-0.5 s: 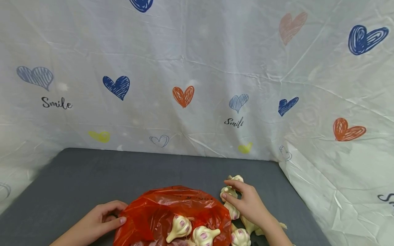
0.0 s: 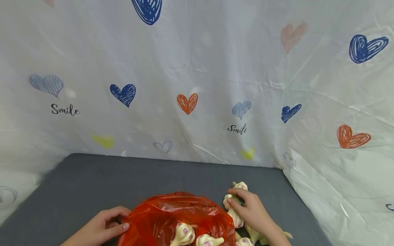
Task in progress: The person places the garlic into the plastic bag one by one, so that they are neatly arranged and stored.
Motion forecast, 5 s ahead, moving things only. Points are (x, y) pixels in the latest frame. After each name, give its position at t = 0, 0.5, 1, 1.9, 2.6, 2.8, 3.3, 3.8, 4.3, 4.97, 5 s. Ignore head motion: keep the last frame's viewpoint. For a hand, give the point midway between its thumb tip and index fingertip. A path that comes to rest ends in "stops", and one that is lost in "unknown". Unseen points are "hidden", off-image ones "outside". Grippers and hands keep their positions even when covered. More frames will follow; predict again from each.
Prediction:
white garlic bulb: (231, 201) (229, 203) (229, 203) (231, 201) (233, 199) (233, 199) (234, 198) (235, 196) stops
right hand: (225, 195) (224, 199) (225, 198) (227, 195) (229, 192) (230, 193) (230, 192) (232, 189) stops

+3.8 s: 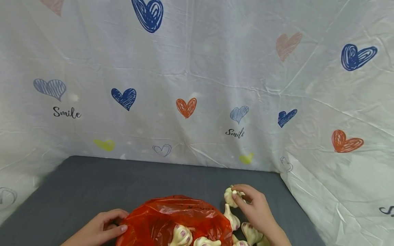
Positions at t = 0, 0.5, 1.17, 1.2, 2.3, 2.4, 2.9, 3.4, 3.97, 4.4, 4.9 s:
white garlic bulb: (232, 197) (233, 196) (233, 195) (233, 195) (227, 198) (225, 199) (217, 207) (213, 212) (206, 219) (202, 224) (201, 225)
right hand: (230, 192) (231, 190) (231, 190) (231, 189) (227, 196) (226, 198) (218, 207) (214, 212) (207, 219) (202, 224) (200, 224)

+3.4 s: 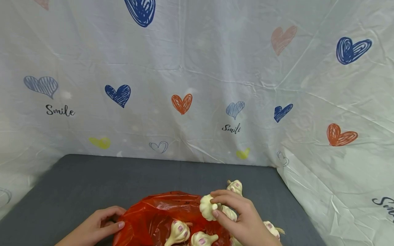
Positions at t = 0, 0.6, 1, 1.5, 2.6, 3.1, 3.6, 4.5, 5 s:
white garlic bulb: (209, 207) (203, 214) (199, 219) (198, 221) (191, 225) stops
right hand: (210, 207) (203, 215) (199, 220) (197, 220) (195, 222) (200, 213) (211, 201) (218, 195) (220, 200)

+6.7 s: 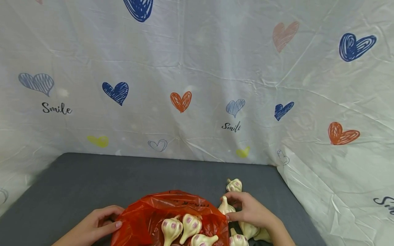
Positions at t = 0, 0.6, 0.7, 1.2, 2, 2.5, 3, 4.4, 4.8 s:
white garlic bulb: (227, 209) (228, 199) (229, 197) (229, 194) (224, 194) (218, 202) (213, 209) (193, 227) (192, 227)
right hand: (221, 208) (224, 196) (224, 194) (225, 191) (220, 192) (215, 197) (209, 206) (189, 224) (188, 224)

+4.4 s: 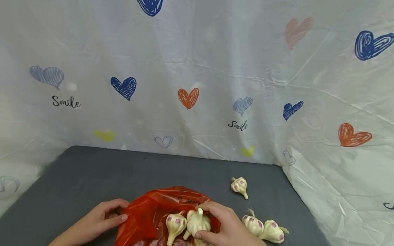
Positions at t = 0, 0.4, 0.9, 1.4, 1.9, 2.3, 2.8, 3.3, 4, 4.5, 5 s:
white garlic bulb: (198, 223) (197, 223) (196, 224) (196, 225) (180, 239) stops
right hand: (194, 220) (193, 221) (190, 224) (189, 226) (189, 225) (189, 224) (191, 223) (198, 214) (212, 196) (219, 188) (224, 184)

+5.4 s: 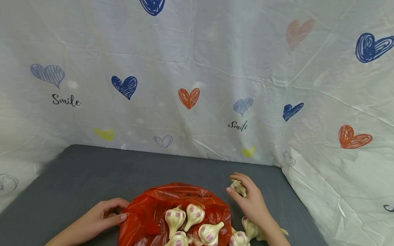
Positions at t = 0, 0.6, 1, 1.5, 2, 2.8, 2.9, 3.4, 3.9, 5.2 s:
right hand: (227, 183) (232, 180) (236, 181) (235, 185) (235, 192) (234, 191) (233, 191) (232, 190) (232, 187) (227, 187)

